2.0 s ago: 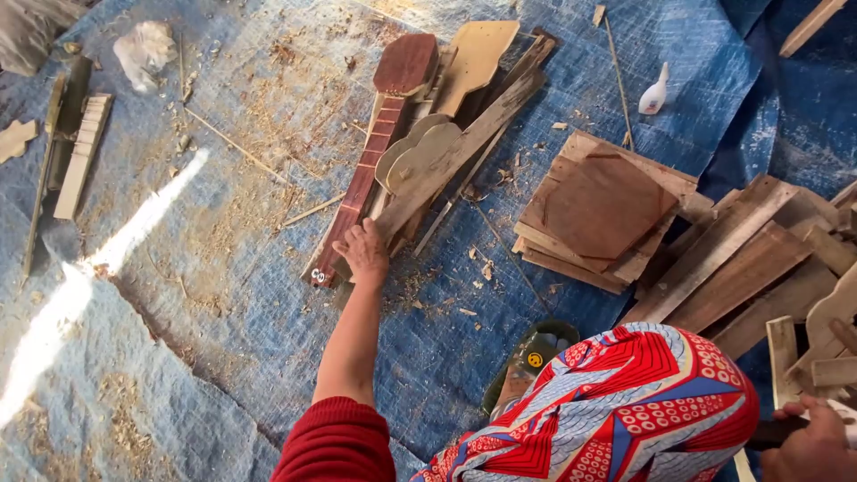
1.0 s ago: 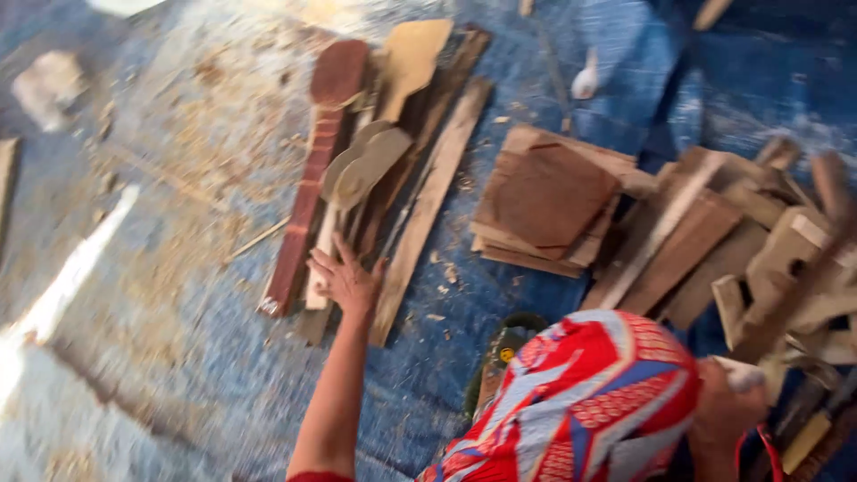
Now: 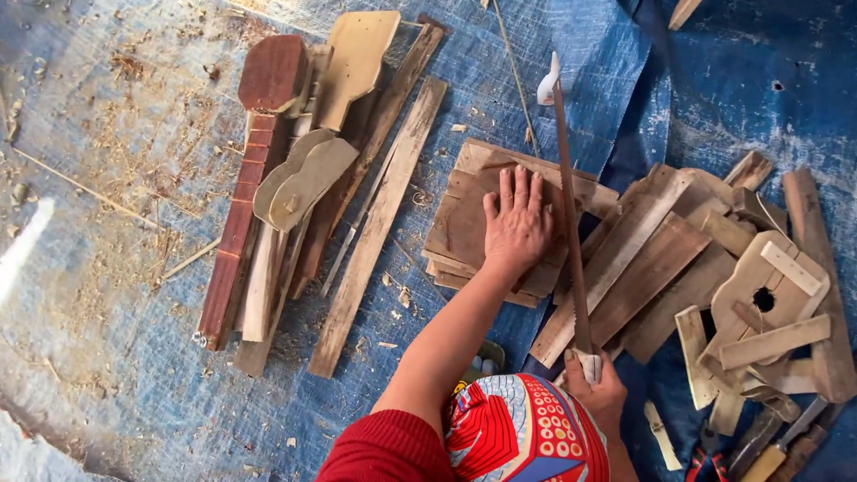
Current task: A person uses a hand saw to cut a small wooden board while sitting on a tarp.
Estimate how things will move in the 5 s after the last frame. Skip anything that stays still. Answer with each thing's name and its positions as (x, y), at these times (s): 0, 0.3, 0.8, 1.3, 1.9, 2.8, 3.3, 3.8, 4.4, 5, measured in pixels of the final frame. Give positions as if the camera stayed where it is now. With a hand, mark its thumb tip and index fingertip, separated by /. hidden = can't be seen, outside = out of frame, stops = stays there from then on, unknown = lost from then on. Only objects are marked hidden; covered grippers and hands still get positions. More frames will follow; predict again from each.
hand saw with white-wrapped handle: (572, 234) (573, 242) (574, 220) (573, 210) (574, 213) (578, 222) (577, 207) (572, 229) (573, 220) (570, 201)
right hand: (568, 360)/(579, 354) (571, 370)/(582, 365) (571, 349)/(580, 347) (574, 337)/(590, 338) (574, 341)/(585, 346) (572, 350)/(585, 352) (574, 336)/(589, 343) (572, 358)/(585, 351) (570, 348)/(584, 340) (571, 327)/(582, 335)

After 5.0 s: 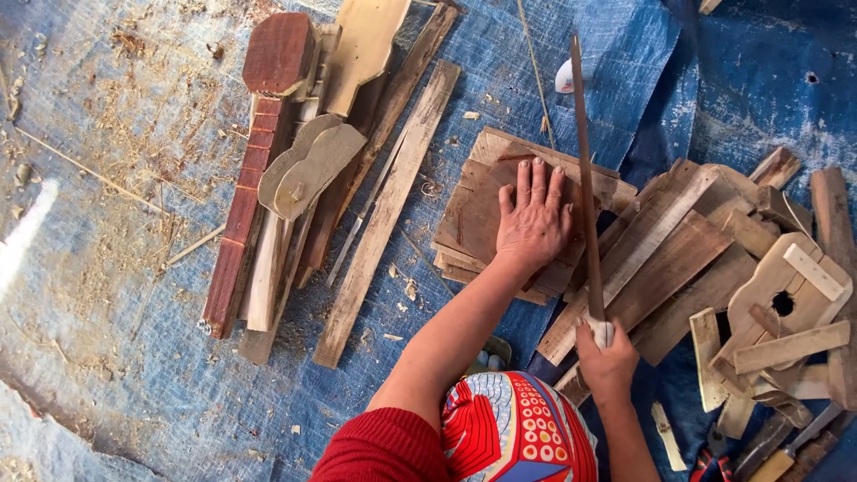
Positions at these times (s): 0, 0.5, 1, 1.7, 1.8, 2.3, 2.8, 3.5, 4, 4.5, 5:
hand saw with white-wrapped handle: (587, 194) (585, 188) (586, 182) (593, 235) (592, 232) (591, 234) (591, 232) (586, 181) (588, 204) (583, 175) (586, 176)
right hand: (582, 326)/(593, 334) (583, 323)/(595, 332) (582, 319)/(595, 314) (585, 371)/(602, 361) (586, 365)/(601, 361) (586, 367)/(602, 361) (587, 365)/(605, 362) (582, 310)/(597, 313) (577, 335)/(590, 344) (576, 307)/(598, 300) (582, 308)/(596, 303)

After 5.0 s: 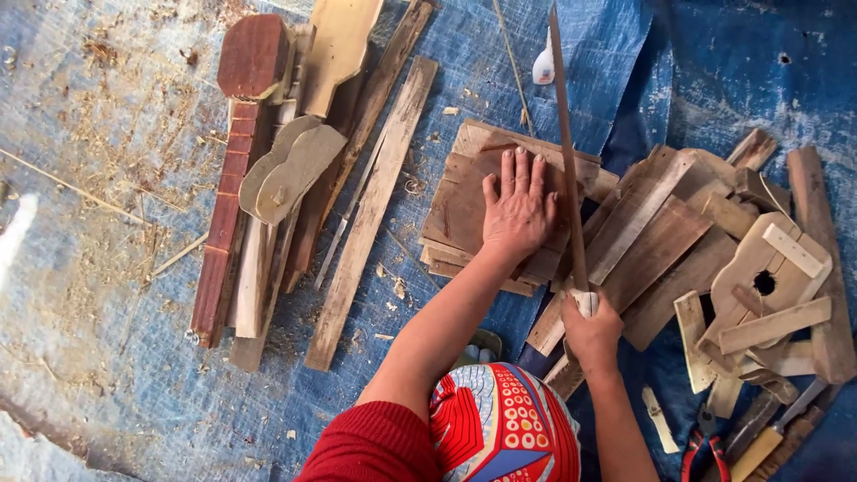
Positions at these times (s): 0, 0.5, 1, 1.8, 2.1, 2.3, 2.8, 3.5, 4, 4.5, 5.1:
hand saw with white-wrapped handle: (569, 165) (569, 168) (573, 193) (575, 192) (577, 180) (579, 181) (578, 164) (582, 231) (579, 203) (578, 187) (580, 207)
right hand: (570, 296)/(583, 290) (570, 299)/(582, 303) (568, 324)/(590, 326) (565, 329)/(597, 325) (571, 315)/(583, 320) (566, 322)/(580, 322) (573, 305)/(584, 299) (569, 367)/(590, 359) (571, 341)/(589, 333) (568, 323)/(583, 332) (569, 343)/(591, 339)

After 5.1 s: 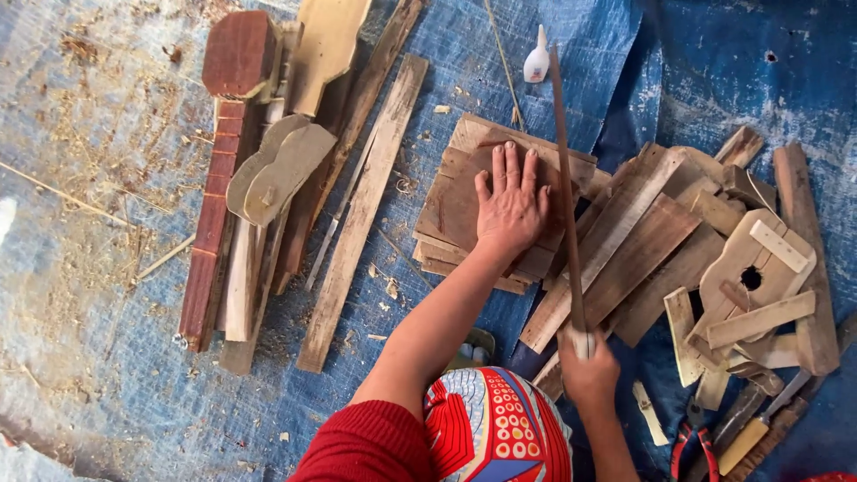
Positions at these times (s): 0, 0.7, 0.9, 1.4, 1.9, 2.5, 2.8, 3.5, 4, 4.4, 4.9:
hand saw with white-wrapped handle: (568, 205) (574, 213) (570, 141) (570, 187) (571, 225) (574, 224) (569, 175) (570, 209) (568, 147) (574, 215) (572, 216)
right hand: (559, 339)/(580, 335) (555, 343)/(575, 348) (556, 283)/(570, 284) (559, 319)/(574, 317) (564, 361)/(579, 352) (558, 356)/(584, 350) (557, 317)/(584, 311) (562, 342)/(586, 336) (562, 288)/(574, 291) (562, 348)/(582, 336) (567, 349)/(583, 340)

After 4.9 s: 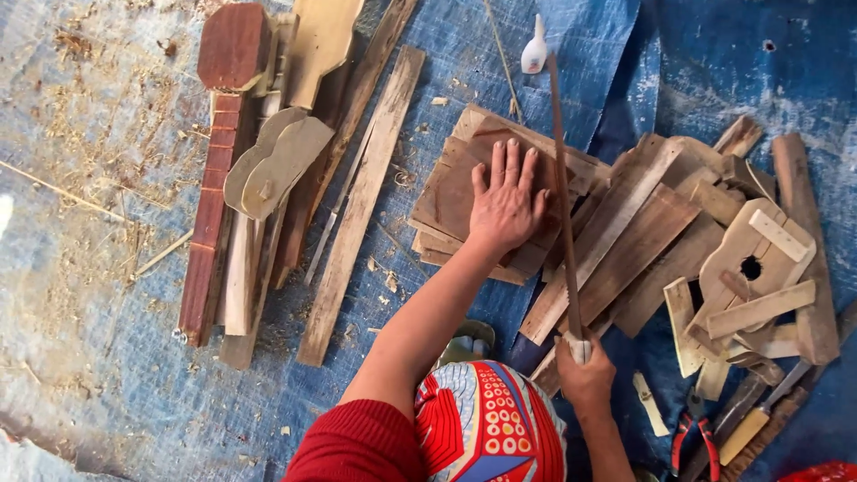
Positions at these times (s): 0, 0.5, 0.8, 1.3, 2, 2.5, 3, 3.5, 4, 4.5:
hand saw with white-wrapped handle: (565, 210) (565, 202) (563, 188) (571, 232) (569, 199) (574, 253) (568, 217) (563, 138) (559, 129) (572, 230)
right hand: (560, 343)/(576, 334) (551, 338)/(574, 334) (549, 320)/(577, 313) (566, 368)/(582, 360) (556, 333)/(578, 333) (563, 388)/(582, 374) (563, 351)/(577, 346) (555, 284)/(575, 274) (562, 273)/(577, 273) (565, 365)/(581, 356)

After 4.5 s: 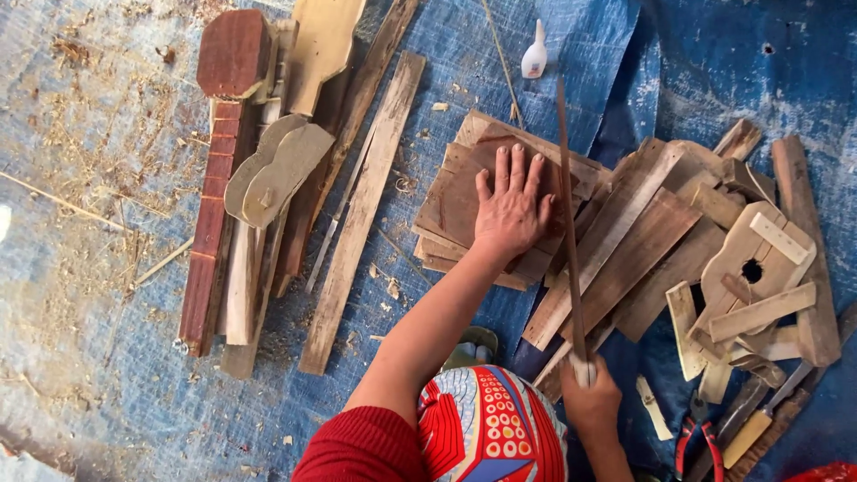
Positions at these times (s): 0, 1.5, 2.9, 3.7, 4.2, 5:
hand saw with white-wrapped handle: (570, 233) (560, 145) (561, 126) (565, 161) (558, 130) (560, 135)
right hand: (565, 367)/(581, 359) (559, 283)/(578, 277) (560, 269)/(585, 261) (556, 297)/(575, 291) (552, 272)/(584, 263) (554, 280)/(585, 269)

